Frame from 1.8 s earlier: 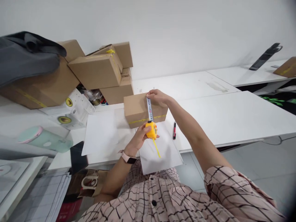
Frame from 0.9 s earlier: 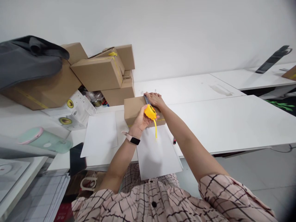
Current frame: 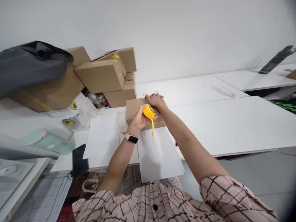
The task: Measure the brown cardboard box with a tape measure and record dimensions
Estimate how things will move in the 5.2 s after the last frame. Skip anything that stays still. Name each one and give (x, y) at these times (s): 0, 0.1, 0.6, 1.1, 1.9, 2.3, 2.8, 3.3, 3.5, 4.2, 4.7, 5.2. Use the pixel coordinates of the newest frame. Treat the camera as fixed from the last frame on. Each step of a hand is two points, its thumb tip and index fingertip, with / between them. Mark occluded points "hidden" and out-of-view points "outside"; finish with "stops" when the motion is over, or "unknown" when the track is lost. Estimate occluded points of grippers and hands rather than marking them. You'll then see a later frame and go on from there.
yellow tape measure: (148, 112) (150, 114) (157, 130) (132, 138) (142, 122) (147, 130) (150, 133) (137, 143) (137, 153) (138, 145) (127, 135) (124, 135)
small brown cardboard box with yellow tape: (144, 113) (144, 113) (144, 113) (144, 113) (145, 102) (146, 101) (145, 101) (144, 107) stops
red and black pen: (176, 145) (176, 145) (176, 145) (176, 145) (176, 145) (176, 145) (176, 145) (176, 145) (176, 145) (175, 134) (176, 133) (158, 128)
left hand: (146, 102)/(152, 108) (148, 105)/(153, 110) (158, 125)/(160, 127) (137, 139)/(132, 129) (144, 124)/(142, 116) (148, 129)/(149, 124) (153, 133)/(152, 127) (139, 147)/(140, 133) (139, 161)/(140, 144) (142, 151)/(134, 133) (131, 137)/(127, 127) (157, 142)/(159, 135)
right hand: (146, 95)/(147, 98) (146, 95)/(147, 98) (146, 98)/(146, 98) (166, 96)/(164, 93) (158, 90)/(155, 91) (155, 92)/(150, 84) (153, 92)/(148, 88) (152, 99)/(151, 92) (155, 109)/(153, 105) (173, 133)/(174, 134) (179, 128)/(176, 126) (155, 124)/(156, 126)

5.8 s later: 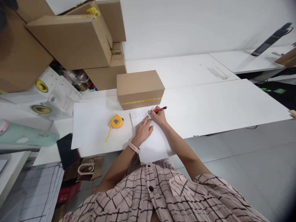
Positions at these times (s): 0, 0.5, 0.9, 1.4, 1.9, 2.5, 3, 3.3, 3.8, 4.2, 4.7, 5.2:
yellow tape measure: (117, 121) (117, 121) (117, 121) (117, 121) (117, 121) (117, 121) (117, 121) (117, 121) (117, 121) (119, 120) (137, 112) (99, 83)
red and black pen: (159, 110) (158, 110) (159, 110) (159, 110) (159, 110) (159, 110) (160, 109) (160, 110) (175, 122) stops
left hand: (152, 126)/(152, 120) (151, 126)/(151, 120) (151, 126)/(151, 120) (151, 126)/(151, 120) (151, 126)/(152, 120) (151, 126)/(152, 120) (151, 126)/(152, 120) (151, 126)/(152, 120) (138, 123)/(138, 119) (123, 123)/(117, 116) (135, 111)/(136, 108) (95, 79)/(99, 81)
right hand: (151, 111)/(155, 113) (151, 111)/(155, 114) (151, 111)/(155, 114) (151, 111)/(155, 113) (152, 112)/(156, 113) (152, 111)/(156, 113) (152, 111)/(156, 113) (153, 110)/(157, 113) (173, 119)/(169, 113) (178, 116)/(173, 111) (152, 105)/(149, 106) (169, 72)/(173, 72)

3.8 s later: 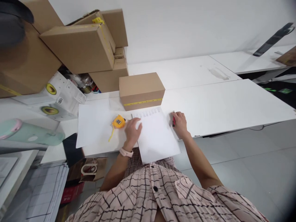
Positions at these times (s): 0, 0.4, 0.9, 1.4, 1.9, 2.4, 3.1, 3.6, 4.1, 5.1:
yellow tape measure: (119, 122) (121, 120) (138, 112) (102, 85) (109, 85) (112, 94) (141, 101) (146, 106) (122, 108) (152, 113)
small brown cardboard box with yellow tape: (142, 91) (142, 91) (142, 91) (142, 91) (142, 91) (142, 91) (142, 91) (142, 91) (142, 91) (141, 85)
left hand: (139, 123)/(139, 119) (125, 123)/(120, 116) (137, 111)/(138, 108) (99, 81)/(103, 83) (106, 80)/(108, 81) (113, 96)/(115, 92) (138, 93)/(143, 96) (145, 98)/(148, 100) (129, 109)/(121, 103) (157, 116)/(153, 109)
right hand: (174, 119)/(170, 113) (178, 116)/(174, 111) (153, 105)/(150, 106) (169, 73)/(173, 73) (156, 80)/(158, 82) (158, 73)/(159, 76) (142, 72)/(140, 71) (138, 76)/(137, 76) (165, 78)/(161, 79) (154, 71)/(149, 63)

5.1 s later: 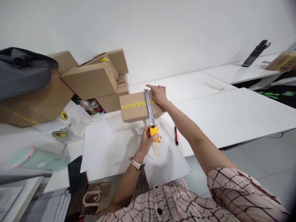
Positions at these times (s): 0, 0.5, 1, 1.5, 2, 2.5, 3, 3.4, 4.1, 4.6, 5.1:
yellow tape measure: (154, 131) (157, 134) (151, 150) (153, 177) (143, 152) (126, 142) stops
small brown cardboard box with yellow tape: (142, 105) (142, 106) (140, 111) stops
red and black pen: (176, 136) (176, 136) (176, 136) (176, 136) (177, 134) (178, 138) (174, 128) (165, 126) stops
left hand: (159, 134)/(154, 126) (164, 138)/(157, 129) (157, 156)/(149, 141) (157, 188)/(153, 162) (149, 158)/(135, 137) (128, 146)/(122, 134) (163, 146)/(160, 136) stops
right hand: (152, 92)/(147, 86) (149, 93)/(144, 90) (147, 100)/(148, 94) (170, 116)/(164, 115) (173, 133)/(172, 132) (177, 131)/(175, 130) (166, 126)/(166, 127) (156, 126)/(159, 127) (157, 127)/(161, 129) stops

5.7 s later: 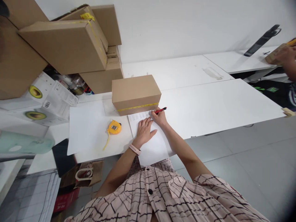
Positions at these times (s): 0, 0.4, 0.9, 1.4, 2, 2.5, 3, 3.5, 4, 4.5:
yellow tape measure: (114, 128) (114, 128) (114, 128) (114, 128) (116, 127) (129, 127) (123, 112) (93, 91) (102, 90) (120, 116)
red and black pen: (160, 111) (160, 110) (159, 111) (163, 110) (171, 122) (172, 126) stops
right hand: (152, 112)/(156, 114) (152, 112)/(155, 114) (152, 112)/(156, 114) (155, 110)/(158, 113) (175, 118)/(169, 113) (138, 118)/(136, 119) (143, 97)/(146, 100) (155, 79)/(157, 80) (151, 82)/(155, 86) (147, 71)/(149, 74)

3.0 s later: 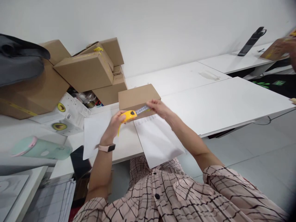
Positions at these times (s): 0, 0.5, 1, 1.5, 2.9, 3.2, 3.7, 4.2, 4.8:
yellow tape measure: (129, 115) (104, 102) (111, 100) (127, 120) (143, 115) (122, 120) (119, 105) (149, 123) (153, 124)
left hand: (125, 115)/(127, 112) (100, 97)/(104, 99) (108, 96)/(111, 98) (126, 120)/(132, 112) (144, 113)/(145, 112) (124, 120)/(121, 116) (122, 105)/(117, 99) (152, 124)/(149, 117) (157, 126)/(151, 118)
right hand: (145, 101)/(148, 104) (155, 87)/(157, 88) (152, 90)/(156, 93) (147, 81)/(149, 83) (141, 79)/(139, 80) (161, 86)/(157, 89) (147, 80)/(146, 82) (144, 81)/(140, 77) (143, 85)/(138, 80)

